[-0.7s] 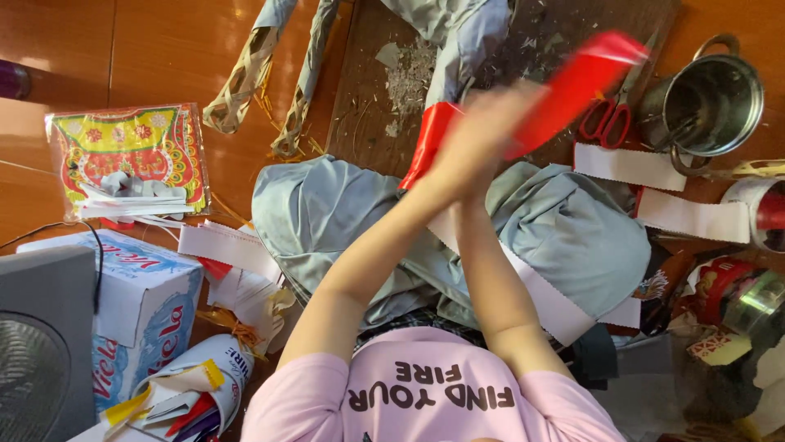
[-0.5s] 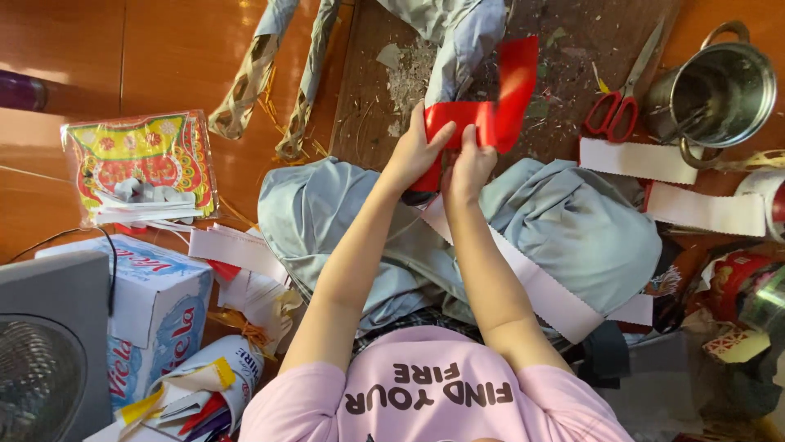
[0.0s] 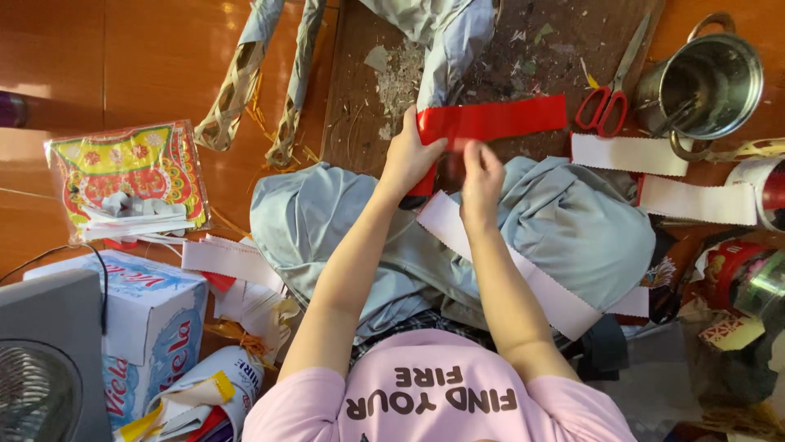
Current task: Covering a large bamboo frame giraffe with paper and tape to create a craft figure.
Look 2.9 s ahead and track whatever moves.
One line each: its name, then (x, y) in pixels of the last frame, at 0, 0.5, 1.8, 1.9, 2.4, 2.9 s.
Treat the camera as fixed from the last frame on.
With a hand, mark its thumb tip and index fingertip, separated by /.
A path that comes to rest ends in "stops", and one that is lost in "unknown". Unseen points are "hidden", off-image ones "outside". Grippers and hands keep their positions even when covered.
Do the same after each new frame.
red tape strip: (493, 120) (423, 125) (525, 93) (516, 101) (489, 108) (444, 109)
left hand: (445, 139)/(415, 101) (452, 161)/(415, 96) (456, 108)/(446, 90) (457, 110)/(446, 92) (454, 126)/(420, 86) (452, 129)/(412, 81)
right hand: (467, 134)/(458, 137) (426, 96)/(418, 99) (477, 101)/(475, 96) (488, 101)/(487, 95) (578, 98)/(586, 104) (463, 81)/(464, 98)

